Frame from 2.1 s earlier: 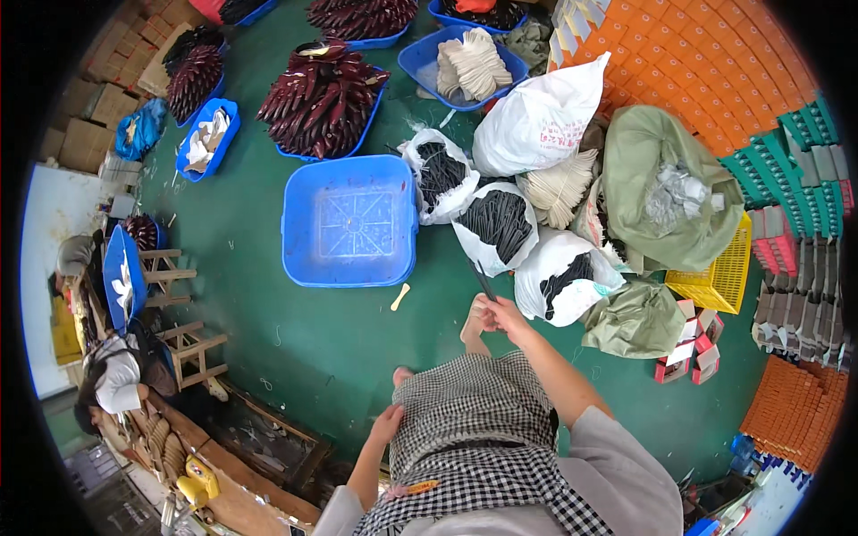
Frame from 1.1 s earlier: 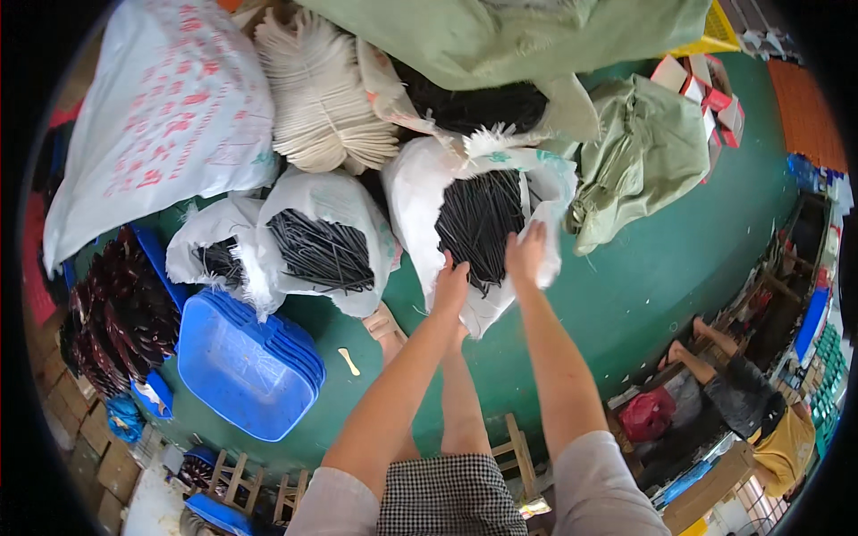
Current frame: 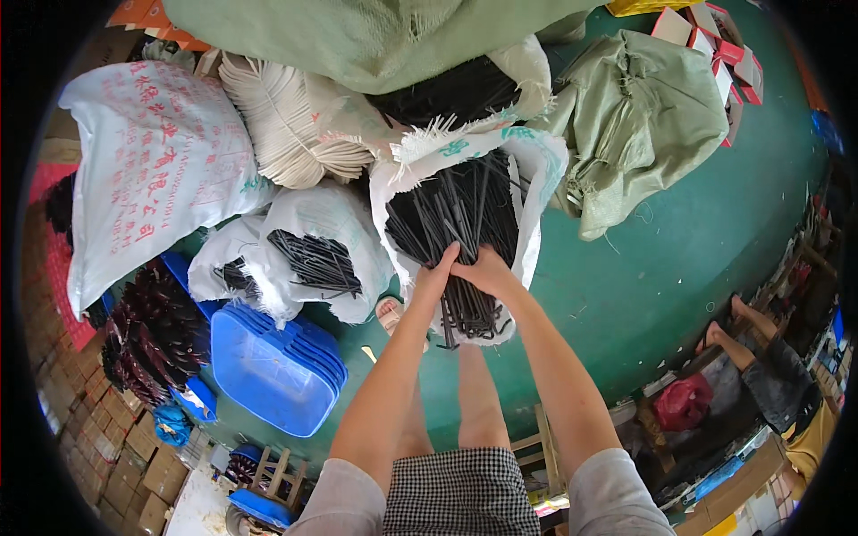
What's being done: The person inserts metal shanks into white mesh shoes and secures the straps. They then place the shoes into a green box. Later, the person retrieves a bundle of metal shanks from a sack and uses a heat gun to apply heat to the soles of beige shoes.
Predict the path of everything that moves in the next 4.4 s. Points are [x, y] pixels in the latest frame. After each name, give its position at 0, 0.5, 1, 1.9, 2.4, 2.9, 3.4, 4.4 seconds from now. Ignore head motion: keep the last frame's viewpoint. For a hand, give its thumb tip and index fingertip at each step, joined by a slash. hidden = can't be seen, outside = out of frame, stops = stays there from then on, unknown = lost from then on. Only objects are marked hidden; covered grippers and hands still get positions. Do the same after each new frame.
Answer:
bundle of black metal shanks: [463, 255] [448, 396] outside outside outside outside stops
left hand: [456, 244]/[444, 257] [431, 391]/[432, 373] outside outside outside outside outside outside
right hand: [448, 266]/[468, 248] [436, 438]/[476, 399] outside outside outside outside outside outside

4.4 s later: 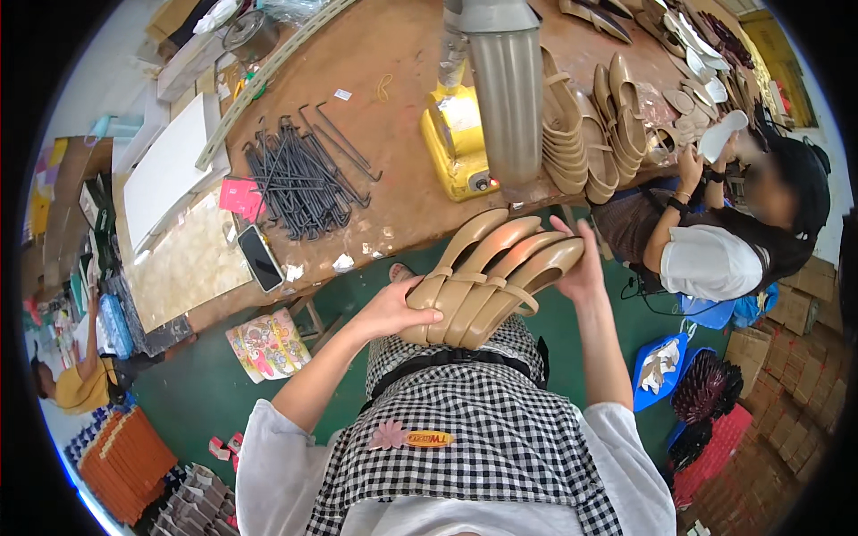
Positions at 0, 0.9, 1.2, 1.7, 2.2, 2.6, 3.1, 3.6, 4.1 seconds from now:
stack of four beige shoes: [489, 279] [505, 237] [490, 226] [510, 234] [530, 245] [478, 259] [482, 232] [522, 226] [483, 235]
small orange-handled snips: hidden hidden hidden hidden hidden hidden [414, 246] [454, 227] [410, 265]
left hand: [438, 312]/[431, 278] [432, 237]/[428, 225] [409, 219]/[411, 216] [445, 231]/[443, 217] [468, 248]/[467, 223] [374, 242]/[411, 258] [390, 192]/[428, 225] [437, 170]/[466, 210] [384, 211]/[425, 238]
right hand: [589, 224]/[556, 219] [591, 225]/[572, 212] [586, 216]/[565, 203] [609, 236]/[590, 216] [627, 254]/[608, 235] [571, 240]/[548, 240] [578, 222]/[553, 244] [608, 228]/[581, 246] [582, 222]/[560, 252]

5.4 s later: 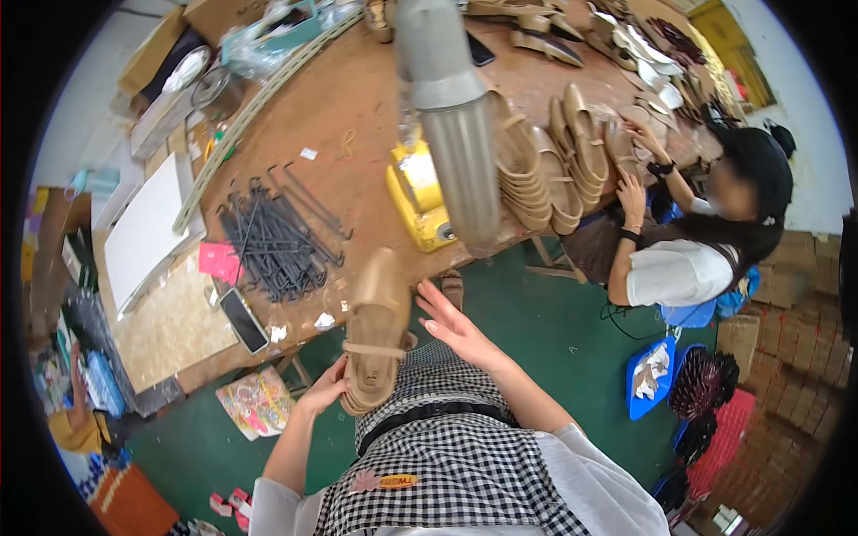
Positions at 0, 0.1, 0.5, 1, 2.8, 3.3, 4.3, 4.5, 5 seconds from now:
stack of four beige shoes: [374, 331] [358, 300] [343, 202] [351, 213] stops
stack of two beige shoes: [558, 185] [558, 185] [556, 181] [562, 256] [471, 305] [461, 282] [387, 344] [294, 264] [319, 214]
small orange-handled snips: hidden hidden hidden hidden hidden [400, 321] hidden hidden [311, 279]
left hand: [357, 379]/[355, 348] [354, 353]/[349, 329] [349, 248]/[301, 247] [515, 326]/[497, 290] [404, 306]/[410, 287] [388, 272]/[405, 309] [312, 353]/[322, 342] [283, 323]/[269, 293] [354, 298]/[327, 263]
right hand: [432, 323]/[432, 285] [473, 316]/[470, 290] [569, 215]/[571, 214] [540, 314]/[539, 296] [551, 257]/[538, 240] [546, 251]/[525, 279] [475, 311]/[459, 308] [489, 321]/[479, 313] [558, 173]/[557, 166]

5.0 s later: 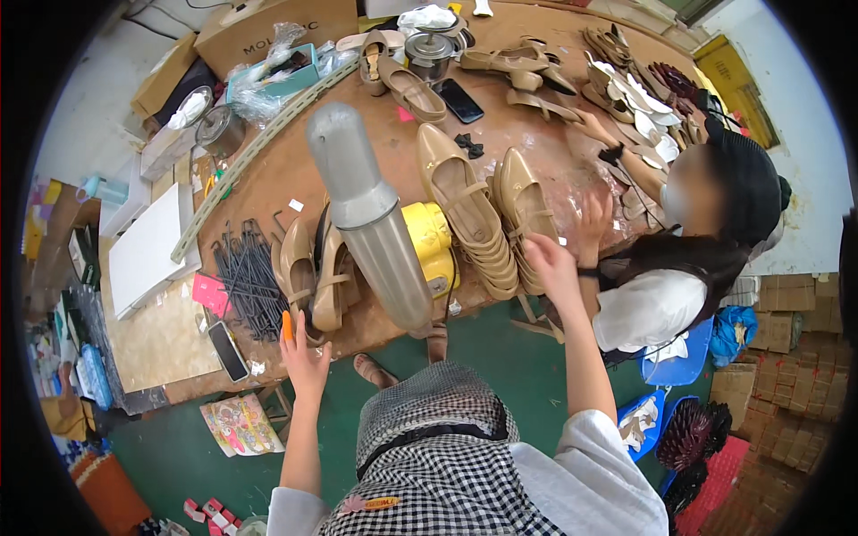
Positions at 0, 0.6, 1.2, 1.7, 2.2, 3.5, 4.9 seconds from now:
stack of four beige shoes: [459, 194] [504, 183] [462, 374] [399, 360] [418, 352] [421, 368] [436, 361]
small orange-handled snips: [287, 326] hidden hidden hidden hidden hidden [366, 379]
left hand: [325, 347]/[301, 314] [454, 386]/[452, 363] [424, 405]/[422, 378] [347, 377]/[348, 354] [364, 370]/[361, 344] [330, 361]/[368, 368] [349, 331]/[376, 365]
right hand: [526, 244]/[529, 236] [541, 235]/[535, 224] [558, 332]/[525, 329] [491, 312]/[460, 313] [521, 307]/[491, 304] [523, 325]/[500, 321] [541, 316]/[520, 335]

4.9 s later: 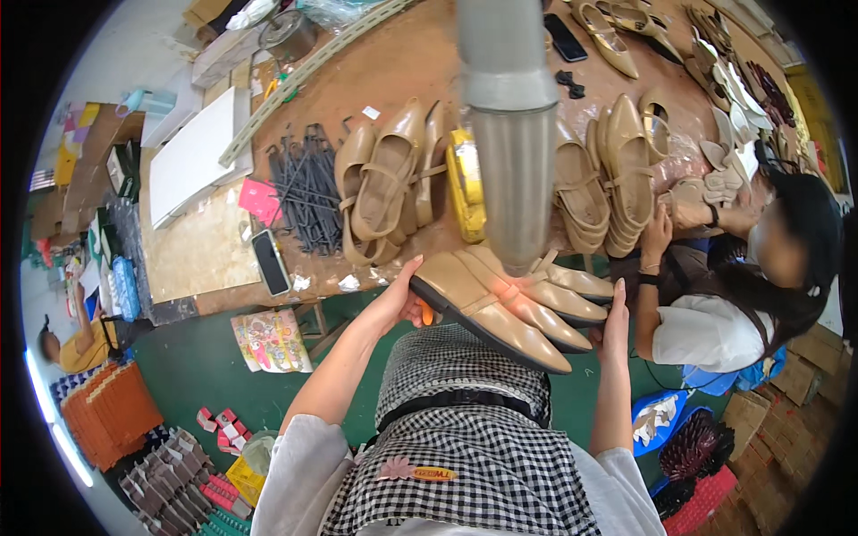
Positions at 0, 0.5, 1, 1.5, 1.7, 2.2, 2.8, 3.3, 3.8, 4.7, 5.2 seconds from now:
stack of four beige shoes: [507, 306] [389, 361] [316, 58] [361, 94] stops
stack of three beige shoes: [579, 192] [579, 192] [579, 192] [585, 197] [591, 246] [515, 346] [479, 290] [523, 306] [519, 325] [518, 292] [456, 350]
small orange-handled snips: [425, 312] [331, 182] [271, 88] [383, 242] [441, 315] hidden hidden [453, 272] [453, 283] [452, 299] [351, 188]
left hand: [416, 255]/[438, 298] [352, 399]/[364, 351] [296, 109]/[274, 94] [297, 176]/[293, 165] [438, 323]/[443, 301] [470, 359]/[468, 316] [423, 297]/[415, 271] [471, 318]/[464, 282] [421, 298]/[452, 294] [431, 242]/[468, 284] [429, 325]/[442, 337]
right hand: [622, 281]/[595, 296] [403, 347]/[409, 293] [581, 299]/[582, 288] [592, 248]/[591, 242] [582, 304]/[577, 291] [610, 292]/[585, 275] [574, 261]/[542, 247] [611, 294]/[589, 276] [611, 308]/[595, 297] [616, 271]/[596, 305] [543, 314]/[533, 313]

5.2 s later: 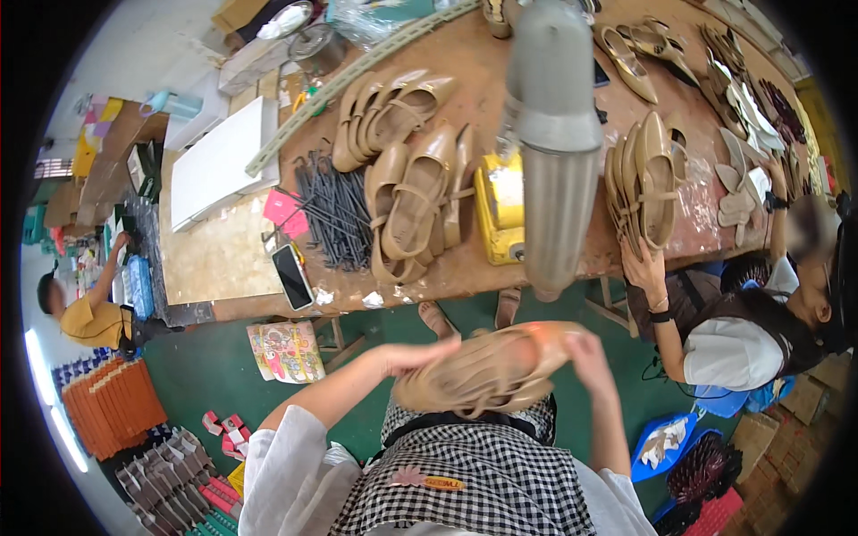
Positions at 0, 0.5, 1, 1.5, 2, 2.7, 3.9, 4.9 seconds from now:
stack of three beige shoes: [483, 368] [356, 87] [390, 108] stops
stack of four beige shoes: [642, 181] [642, 181] [606, 198] [629, 285] [519, 343] [526, 317] [508, 325] [480, 372]
small orange-handled snips: [387, 204] [300, 98] [302, 171] hidden hidden hidden [432, 338] hidden
left hand: [459, 343]/[467, 355] [349, 128]/[321, 87] [344, 186]/[329, 164] [582, 349]/[576, 307] [465, 361]/[458, 320] [465, 314]/[459, 290] [407, 293]/[441, 316] [404, 344]/[427, 329]
right hand: [567, 336]/[557, 335] [595, 340]/[588, 330] [627, 233]/[630, 224] [620, 337]/[617, 324] [611, 306]/[584, 296] [625, 295]/[605, 280] [612, 310]/[578, 325] [566, 364]/[562, 343]

